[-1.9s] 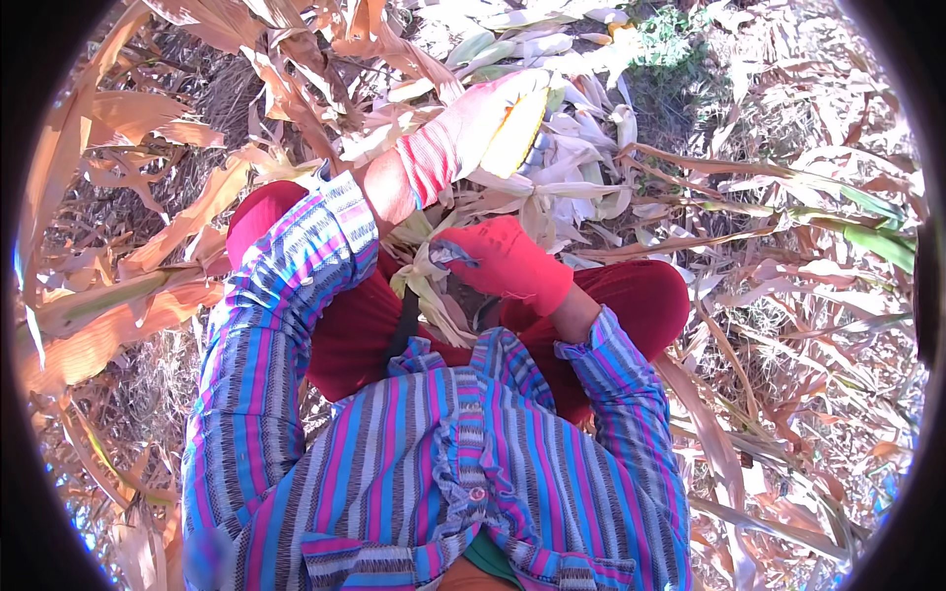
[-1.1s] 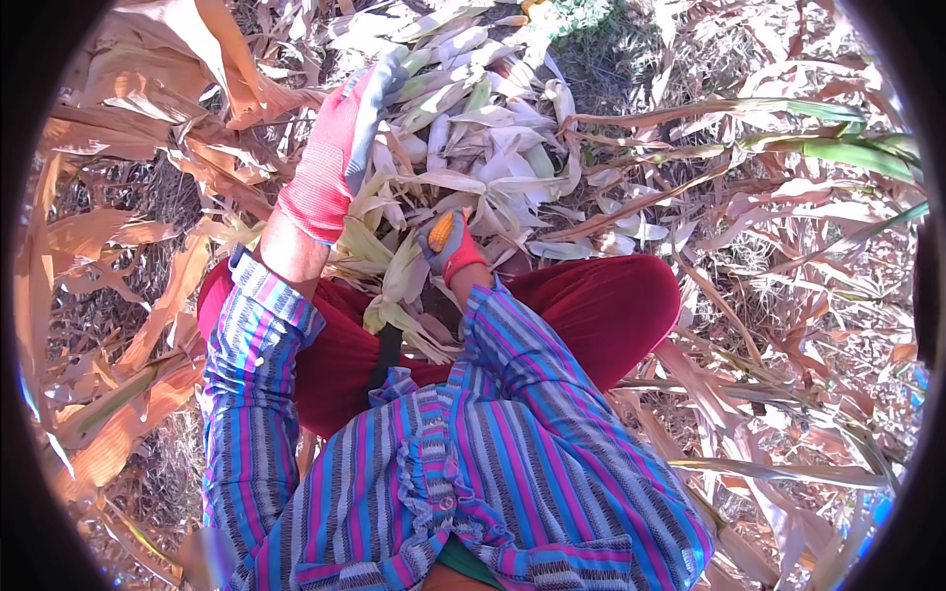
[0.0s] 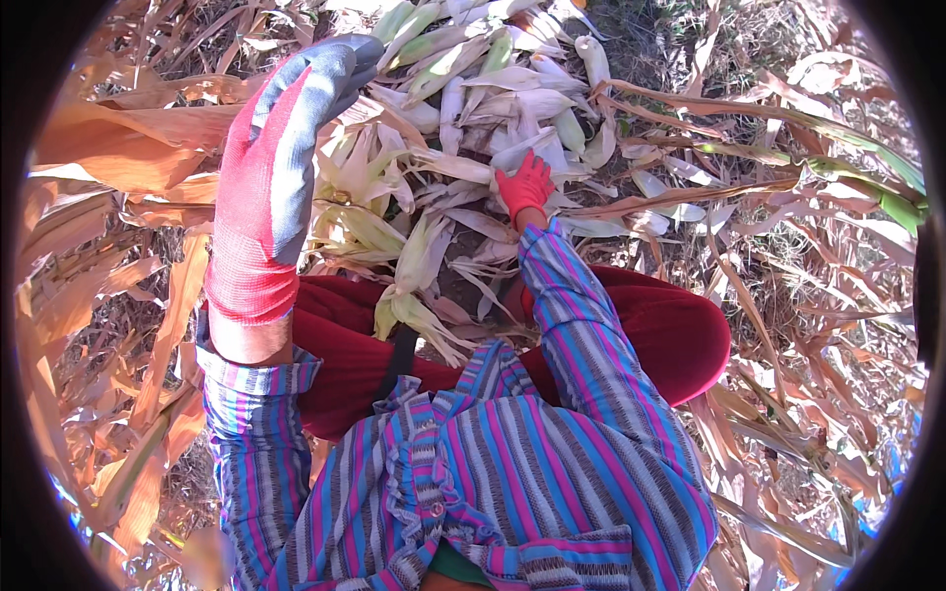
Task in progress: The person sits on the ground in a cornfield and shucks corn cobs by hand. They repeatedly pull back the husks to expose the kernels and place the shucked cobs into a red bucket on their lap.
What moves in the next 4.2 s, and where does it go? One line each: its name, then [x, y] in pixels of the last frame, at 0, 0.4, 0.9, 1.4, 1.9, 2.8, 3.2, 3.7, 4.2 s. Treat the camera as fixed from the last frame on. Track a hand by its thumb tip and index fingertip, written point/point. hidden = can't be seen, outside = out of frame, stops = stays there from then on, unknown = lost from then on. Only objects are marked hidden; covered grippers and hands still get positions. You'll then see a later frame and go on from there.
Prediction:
yellow corn ear with pale husk: hidden hidden hidden [506, 144] [482, 159] [530, 138] [492, 75] [422, 90] [406, 106]
bunch of loose pale husks: [480, 171] [438, 239] [423, 189] [423, 189] [423, 189] hidden hidden hidden hidden
left hand: [325, 66]/[363, 48] [391, 84]/[410, 65] [367, 96]/[389, 69] [324, 100]/[346, 71] [336, 78]/[363, 55] [503, 171]/[516, 154] [471, 122]/[473, 104] [392, 63]/[415, 61] [412, 78]/[432, 76]
right hand: [499, 169]/[526, 149] [448, 229]/[453, 236] [506, 150]/[499, 163] [495, 163]/[526, 132] [474, 185]/[503, 166] [566, 179]/[487, 167] [486, 170]/[470, 146] [559, 103]/[517, 95] [485, 140]/[456, 137]

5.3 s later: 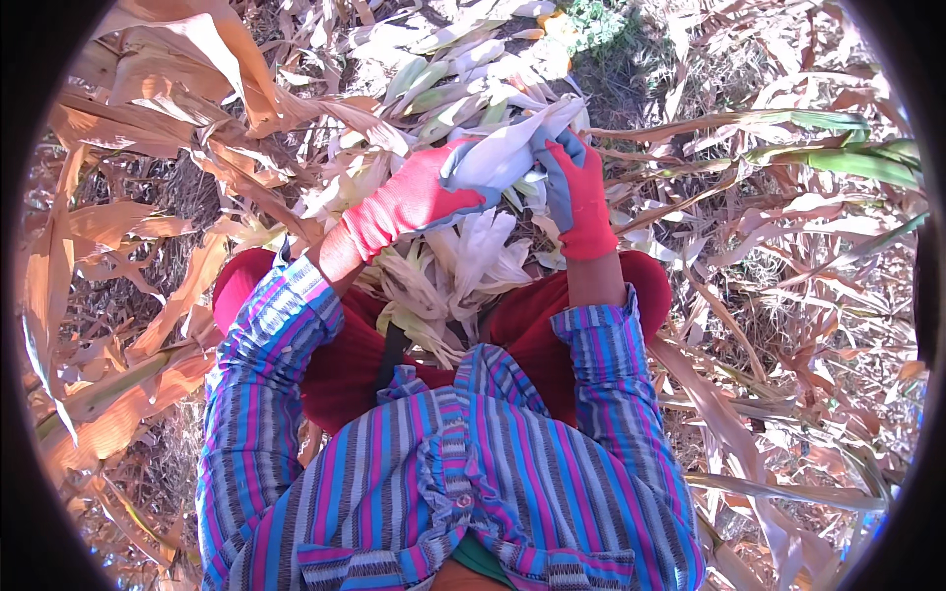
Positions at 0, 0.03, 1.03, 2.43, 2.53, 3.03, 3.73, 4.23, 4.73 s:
yellow corn ear with pale husk: [506, 152] [508, 153] [492, 148] [431, 151] [448, 147] [462, 144] [496, 173] [631, 162] [541, 156]
pinkish white corn husk: hidden hidden hidden hidden hidden hidden hidden [503, 140] [435, 164]
left hand: [475, 202]/[485, 143] [475, 201]/[484, 141] [470, 151]/[470, 110] [413, 91]/[425, 98] [414, 84]/[423, 99] [417, 99]/[408, 104] [469, 150]/[474, 153] [416, 119]/[421, 126] [523, 192]/[517, 140]
right hand: [541, 136]/[527, 129] [541, 137]/[529, 130] [559, 136]/[544, 146] [435, 200]/[459, 144] [446, 194]/[466, 143] [468, 193]/[485, 137] [527, 127]/[511, 119] [722, 164]/[695, 136] [628, 128]/[587, 116]

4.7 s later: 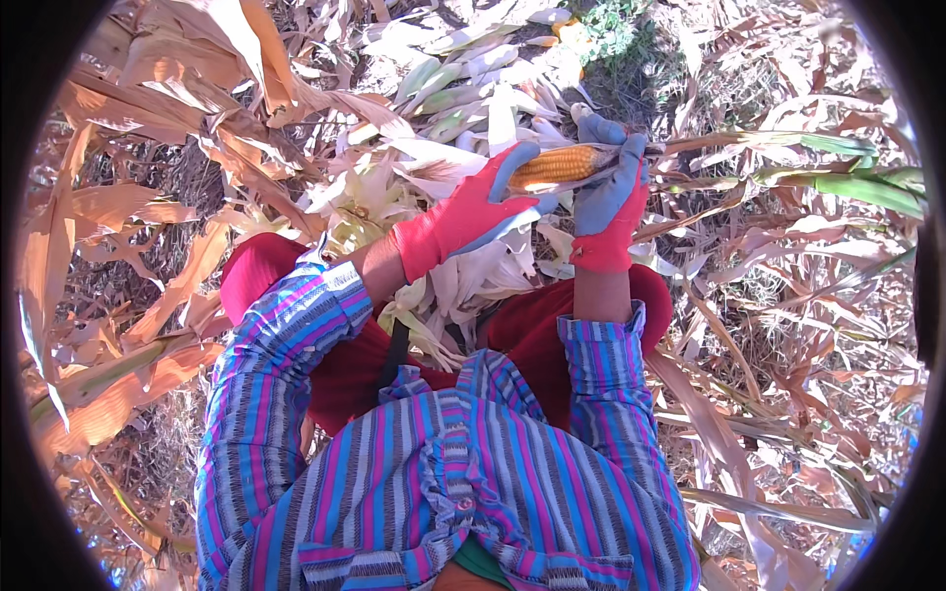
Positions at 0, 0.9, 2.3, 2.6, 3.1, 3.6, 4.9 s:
yellow corn ear with pale husk: [557, 165] [439, 132] [433, 153] [455, 219] hidden hidden hidden
small mottled corn ear: hidden hidden hidden hidden hidden [466, 186] [520, 147]
pinkish white corn husk: [451, 165] [457, 199] [473, 281] stops
left hand: [536, 200]/[534, 148] [429, 80]/[436, 69] [413, 78]/[433, 85] [401, 64]/[417, 66] [368, 26]/[413, 34] [368, 29]/[423, 44] [489, 129]/[502, 127]
right hand: [645, 143]/[605, 129] [529, 154]/[528, 143] [468, 181]/[454, 167] [457, 214]/[443, 224] [485, 184]/[506, 176] [464, 207]/[478, 213] [527, 192]/[507, 196]

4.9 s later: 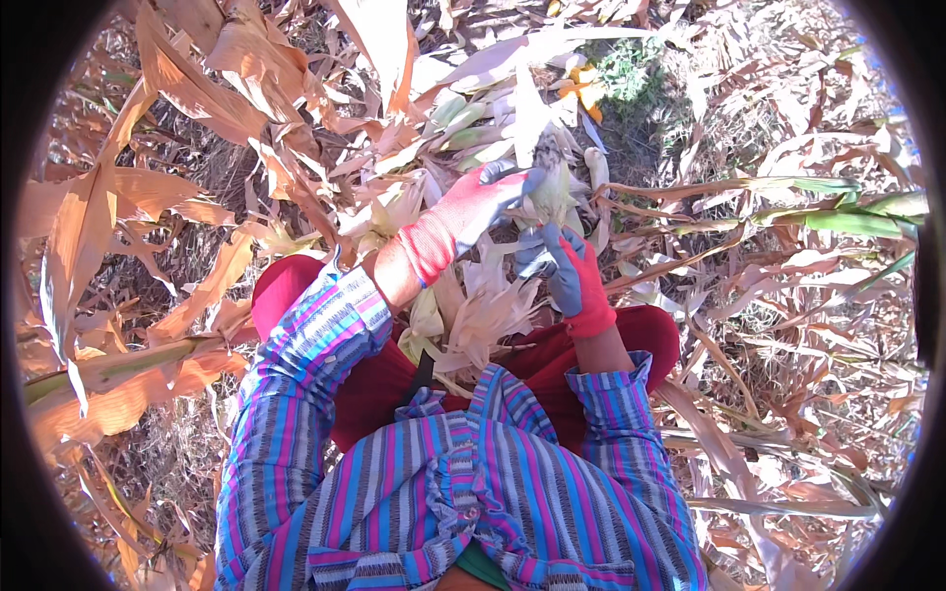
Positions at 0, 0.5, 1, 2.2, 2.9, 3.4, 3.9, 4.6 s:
small mottled corn ear: [544, 189] [557, 202] [553, 216] [544, 208] [541, 204] [533, 210] [537, 208] [549, 199]
left hand: [518, 171]/[528, 170] [539, 253]/[528, 225] [515, 258]/[512, 211] [507, 239]/[509, 184] [522, 261]/[521, 209] [509, 258]/[502, 209] [498, 238]/[500, 195] [538, 240]/[543, 216]
right hand: [548, 230]/[529, 233] [598, 206]/[584, 212] [593, 207]/[583, 220] [589, 205]/[580, 209] [584, 188]/[578, 200] [578, 197]/[578, 215] [584, 203]/[576, 204] [584, 200]/[580, 210]

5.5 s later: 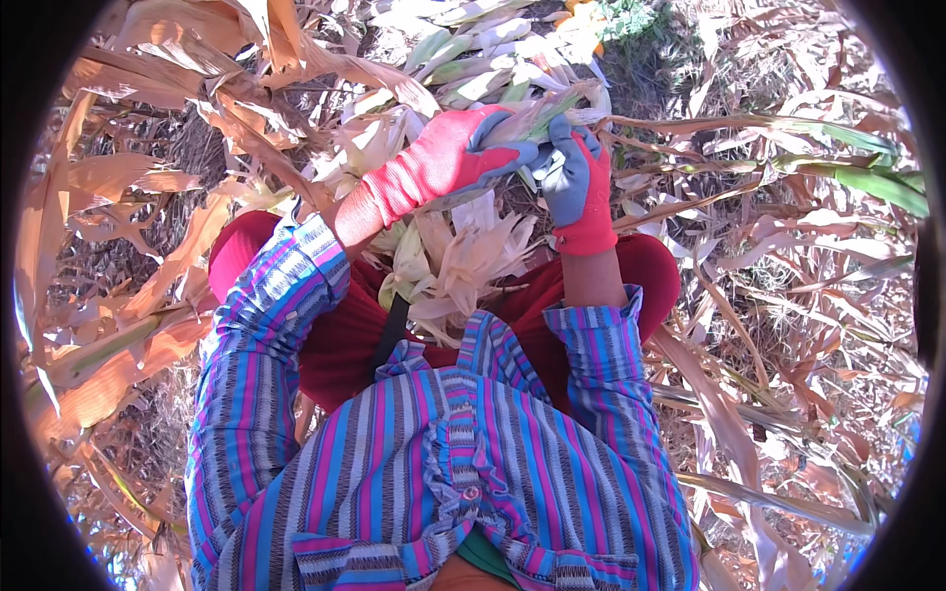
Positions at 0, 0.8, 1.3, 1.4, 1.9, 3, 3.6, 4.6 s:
small mottled corn ear: [532, 123] [441, 113] [450, 113] [428, 105] [463, 90] [501, 100] [488, 117] [516, 196]
left hand: [509, 162]/[512, 111] [402, 13]/[431, 25] [436, 2]/[459, 16] outside/[432, 8] outside [474, 64]/[464, 53] [457, 58]/[455, 54] [516, 158]/[511, 153]
right hand: [553, 123]/[544, 132] [509, 155]/[511, 145] [526, 122]/[493, 146] [518, 158]/[490, 176] [484, 144]/[533, 102] [488, 159]/[527, 114] [477, 185]/[485, 153] [534, 131]/[522, 128]

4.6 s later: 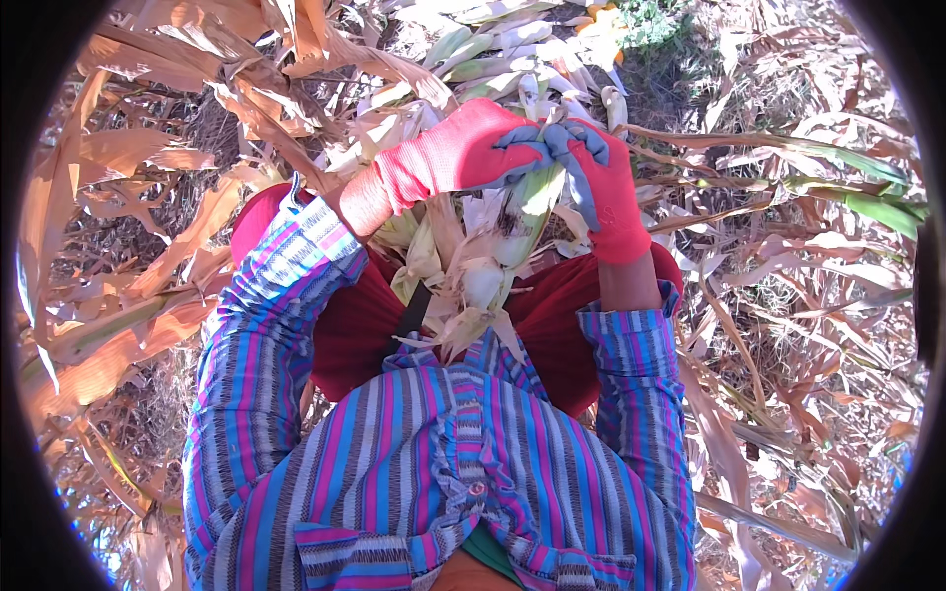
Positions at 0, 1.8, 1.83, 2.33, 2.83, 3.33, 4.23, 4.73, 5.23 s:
small mottled corn ear: [532, 199] [569, 145] [567, 151] [611, 167] [585, 191] [556, 143] [629, 151] [609, 153] [601, 148]
greenish white corn husk: hidden hidden hidden [537, 183] [515, 203] [506, 160] [439, 52] [436, 253] [436, 253]
left hand: [534, 162]/[529, 157] [539, 192]/[518, 110] [544, 199]/[521, 114] [530, 222]/[522, 188] [533, 234]/[533, 192] [532, 180]/[524, 155] [381, 72]/[371, 22] [494, 167]/[522, 102] [516, 256]/[506, 237]
right hand: [553, 136]/[542, 133] [649, 99]/[606, 111] [649, 101]/[604, 112] [659, 114]/[624, 109] [512, 145]/[499, 132] [615, 117]/[588, 89] [673, 141]/[633, 121] [655, 124]/[621, 104] [645, 133]/[608, 119]

